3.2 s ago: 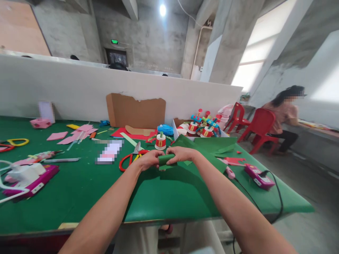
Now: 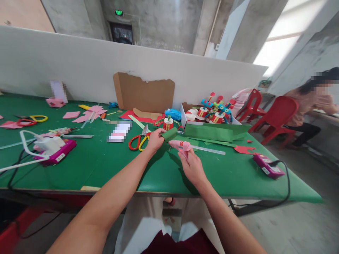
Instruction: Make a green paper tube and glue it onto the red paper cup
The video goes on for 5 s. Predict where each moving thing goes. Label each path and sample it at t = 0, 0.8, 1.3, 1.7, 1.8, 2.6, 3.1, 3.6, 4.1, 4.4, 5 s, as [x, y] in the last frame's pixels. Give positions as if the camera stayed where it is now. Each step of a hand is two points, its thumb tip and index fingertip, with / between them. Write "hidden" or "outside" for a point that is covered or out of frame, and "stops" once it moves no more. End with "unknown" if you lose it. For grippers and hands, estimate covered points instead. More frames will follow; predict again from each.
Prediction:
pink hot glue gun: [182, 147] [180, 147] [181, 147] [182, 146] [182, 146] [183, 145] [184, 144] [185, 144] [187, 143] [188, 143] [191, 142]
right hand: [180, 153]/[178, 145] [179, 153]/[178, 146] [179, 153]/[179, 145] [181, 152]/[179, 144] [181, 152]/[180, 144] [182, 151]/[181, 143] [184, 150]/[182, 144] [185, 150]/[183, 144] [186, 149]/[185, 142] [187, 148]/[186, 142] [189, 147]/[190, 139]

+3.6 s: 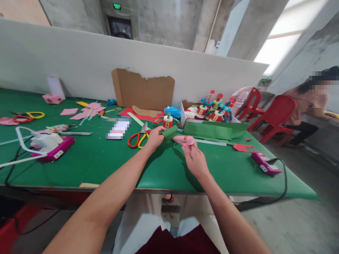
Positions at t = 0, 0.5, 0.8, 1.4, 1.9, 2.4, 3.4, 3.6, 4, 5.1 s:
pink hot glue gun: [185, 142] [187, 141] [188, 141] [191, 140] [193, 139] [184, 142] [181, 143] stops
right hand: [184, 147]/[183, 142] [186, 147]/[185, 140] [186, 146]/[186, 140] [189, 145]/[190, 137] [191, 143]/[193, 137] [182, 148]/[181, 142] [180, 149]/[179, 141] stops

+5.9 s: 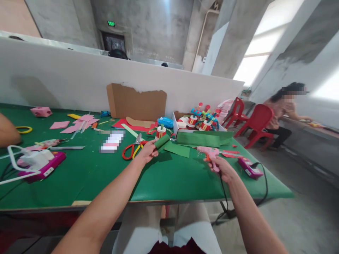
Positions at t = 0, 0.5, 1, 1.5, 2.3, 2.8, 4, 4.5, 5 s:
green paper tube: [162, 142] [161, 141] [162, 135] [158, 141] [168, 135] stops
pink hot glue gun: [210, 154] [210, 161] stops
left hand: [162, 146]/[162, 143] [162, 144]/[160, 142] [160, 140]/[159, 137] [159, 143]/[155, 142] [157, 135]/[157, 134] [160, 138]/[158, 140] [163, 138]/[161, 137] [162, 136]/[158, 139] [164, 136]/[161, 138]
right hand: [206, 156]/[207, 159] [209, 159]/[215, 169] [174, 126]/[171, 130] [170, 136]/[168, 139] [174, 132]/[173, 139] [174, 133]/[170, 138] [170, 137]/[171, 140] stops

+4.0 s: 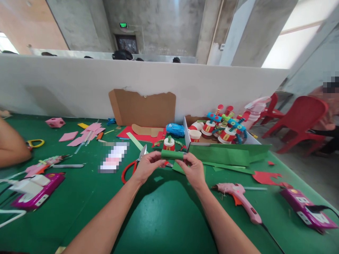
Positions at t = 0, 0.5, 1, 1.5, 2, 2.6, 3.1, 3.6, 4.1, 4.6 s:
left hand: [168, 161]/[166, 157] [167, 158]/[162, 160] [168, 159]/[166, 159] [168, 158]/[165, 160] [161, 151]/[163, 152] [166, 156]/[165, 153] [167, 156]/[162, 160] [169, 157]/[162, 163] [170, 161]/[164, 168] [169, 168]/[173, 166]
right hand: [177, 160]/[178, 163] [177, 159]/[178, 160] [177, 159]/[180, 163] [178, 156]/[179, 160] [178, 159]/[180, 161] [177, 159]/[180, 162] [173, 161]/[178, 163] [173, 159]/[173, 160] [172, 161]/[174, 166] [192, 152]/[180, 153]

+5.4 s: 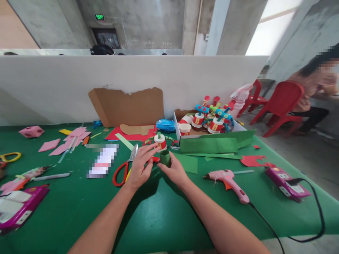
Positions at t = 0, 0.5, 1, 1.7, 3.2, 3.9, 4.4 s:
green paper tube: [165, 159] [165, 163] [168, 168] [164, 155] [158, 150] [159, 153] [161, 154]
left hand: [151, 158]/[161, 148] [153, 164]/[167, 148] [152, 156]/[160, 146] [161, 157]/[160, 152] [151, 149]/[149, 153] [153, 152]/[149, 159] [155, 153]/[151, 160]
right hand: [158, 164]/[159, 154] [158, 164]/[157, 156] [164, 153]/[163, 154] [177, 144]/[169, 144] [166, 154]/[166, 152] [165, 155]/[166, 156] [164, 155]/[168, 161]

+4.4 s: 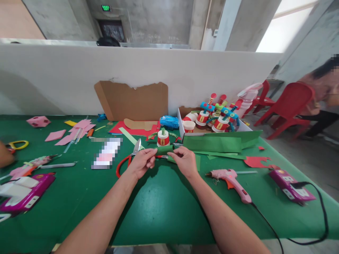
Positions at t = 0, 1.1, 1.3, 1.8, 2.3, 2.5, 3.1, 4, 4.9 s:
green paper tube: [165, 150] [163, 148] [161, 147] [167, 151] [164, 160] [170, 164] [172, 164] [168, 150] [183, 140]
left hand: [159, 148]/[155, 155] [160, 148]/[159, 140] [158, 146]/[157, 142] [164, 153]/[167, 145] [158, 150]/[161, 144] [162, 159]/[167, 152] [166, 161]/[163, 163] [146, 143]/[147, 147] [130, 171]/[126, 161]
right hand: [168, 151]/[172, 158] [166, 153]/[167, 151] [172, 149]/[173, 142] [169, 151]/[169, 144] [165, 155]/[165, 142] [169, 155]/[161, 146] [166, 152]/[158, 152] [169, 149]/[173, 154] [184, 140]/[187, 143]

